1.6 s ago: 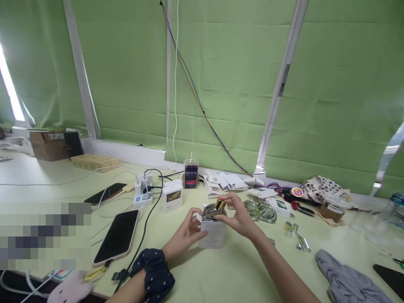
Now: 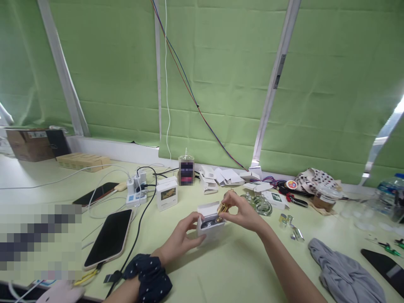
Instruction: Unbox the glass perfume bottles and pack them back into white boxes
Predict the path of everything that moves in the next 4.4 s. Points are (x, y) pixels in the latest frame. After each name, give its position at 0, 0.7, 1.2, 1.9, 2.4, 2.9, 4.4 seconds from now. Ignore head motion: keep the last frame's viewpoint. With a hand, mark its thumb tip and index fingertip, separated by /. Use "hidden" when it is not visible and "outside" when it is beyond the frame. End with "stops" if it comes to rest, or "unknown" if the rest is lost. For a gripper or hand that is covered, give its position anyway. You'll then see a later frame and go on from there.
left hand: (205, 235)/(205, 222) (206, 243)/(213, 227) (208, 242)/(206, 238) (203, 242)/(209, 236) (205, 241)/(202, 241) (202, 229)/(200, 221) (200, 218)/(199, 213)
right hand: (221, 214)/(225, 208) (219, 216)/(225, 209) (217, 216)/(220, 212) (218, 214)/(219, 213) (213, 216)/(213, 214) (207, 214)/(206, 225) (214, 212)/(222, 215)

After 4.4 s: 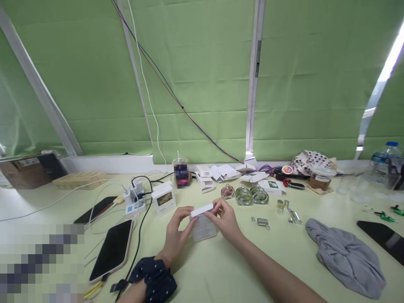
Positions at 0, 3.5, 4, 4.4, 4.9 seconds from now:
white box with yellow picture: (204, 224) (169, 204) (166, 204) stops
left hand: (194, 219)/(193, 214) (174, 206)/(169, 196) (171, 203)/(165, 192) (171, 198)/(161, 192) (170, 197)/(158, 189)

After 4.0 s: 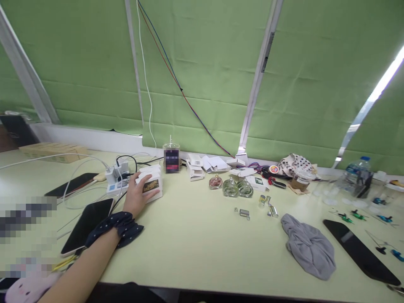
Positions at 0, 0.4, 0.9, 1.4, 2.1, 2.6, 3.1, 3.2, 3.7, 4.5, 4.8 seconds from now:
white box with pink picture: hidden (195, 163) (195, 163) (195, 163) (195, 157) (206, 155) (209, 189) (209, 190) (204, 192) stops
left hand: (156, 187)/(151, 175) (157, 183)/(147, 175) (156, 181)/(143, 171) (189, 193)/(192, 186) (203, 162)/(195, 155) (195, 162)/(199, 162) (196, 196)/(205, 200) (197, 198)/(207, 201) (203, 213)/(192, 185) (199, 207)/(198, 188) (200, 210)/(201, 188)

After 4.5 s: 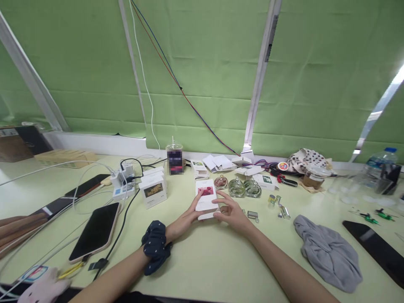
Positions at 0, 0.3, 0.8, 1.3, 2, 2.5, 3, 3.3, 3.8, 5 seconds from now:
white box with pink picture: (206, 198) (207, 197) (207, 196) (207, 196) (208, 195) (206, 197) (207, 198) (206, 199) (211, 207) (193, 199)
grey cloth: (328, 252) (328, 252) (328, 252) (328, 252) (328, 252) (328, 252) (320, 267) (313, 282) (324, 252) (324, 252)
left hand: (203, 210)/(203, 189) (204, 213)/(205, 189) (205, 215)/(204, 190) (207, 215)/(203, 190) (204, 208)/(196, 187) (203, 209)/(192, 187) (204, 209)/(193, 187) (204, 210)/(193, 187) (205, 215)/(201, 192) (194, 202)/(189, 197)
right hand: (215, 215)/(212, 204) (215, 213)/(214, 206) (215, 214)/(215, 206) (214, 213)/(215, 206) (213, 211)/(220, 196) (242, 197)/(241, 198) unknown

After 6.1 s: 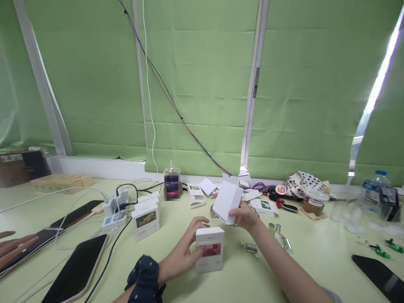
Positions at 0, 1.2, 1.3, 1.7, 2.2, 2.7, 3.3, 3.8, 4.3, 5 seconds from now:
white box with pink picture: (210, 250) (207, 247) (206, 245) (198, 250) (200, 254) (200, 254) (206, 255) (206, 256) (206, 254) (208, 253)
white cardboard insert: (227, 202) (222, 212) (222, 211) (223, 212) (213, 227) (215, 218) (209, 224) (207, 225) (206, 225) (208, 231)
left hand: (207, 245)/(212, 233) (212, 246)/(194, 209) (210, 243)/(195, 209) (194, 224)/(194, 212) (197, 225)/(203, 230) (195, 233)/(208, 222) (200, 239)/(209, 221) (201, 242)/(208, 222) (201, 241)/(209, 227) (204, 247)/(211, 235)
right hand: (228, 213)/(222, 189) (215, 222)/(213, 204) (215, 223)/(214, 203) (218, 220)/(211, 201) (206, 238)/(204, 227) (210, 220)/(209, 210) (202, 229)/(203, 218) (209, 235)/(204, 222) (216, 221)/(212, 213) (214, 223)/(215, 227)

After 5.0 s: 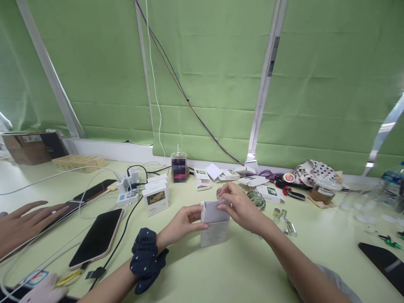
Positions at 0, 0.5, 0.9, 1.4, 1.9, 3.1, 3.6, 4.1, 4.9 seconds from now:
white box with pink picture: (214, 231) (214, 228) (213, 226) (213, 225) (214, 225) (199, 204) stops
small perfume bottle cap: hidden hidden hidden hidden hidden hidden hidden (285, 221) (279, 193)
left hand: (209, 226)/(216, 215) (208, 222)/(207, 213) (204, 216)/(200, 215) (203, 219)/(209, 217) (202, 222)/(211, 220) (190, 209)/(194, 202) stops
right hand: (220, 204)/(220, 208) (218, 224)/(221, 226) (220, 219)/(219, 222) (220, 218)/(218, 218) (223, 225)/(219, 222) (284, 188)/(283, 191) (287, 208)/(283, 202) (284, 219)/(290, 217) (276, 190)/(275, 193)

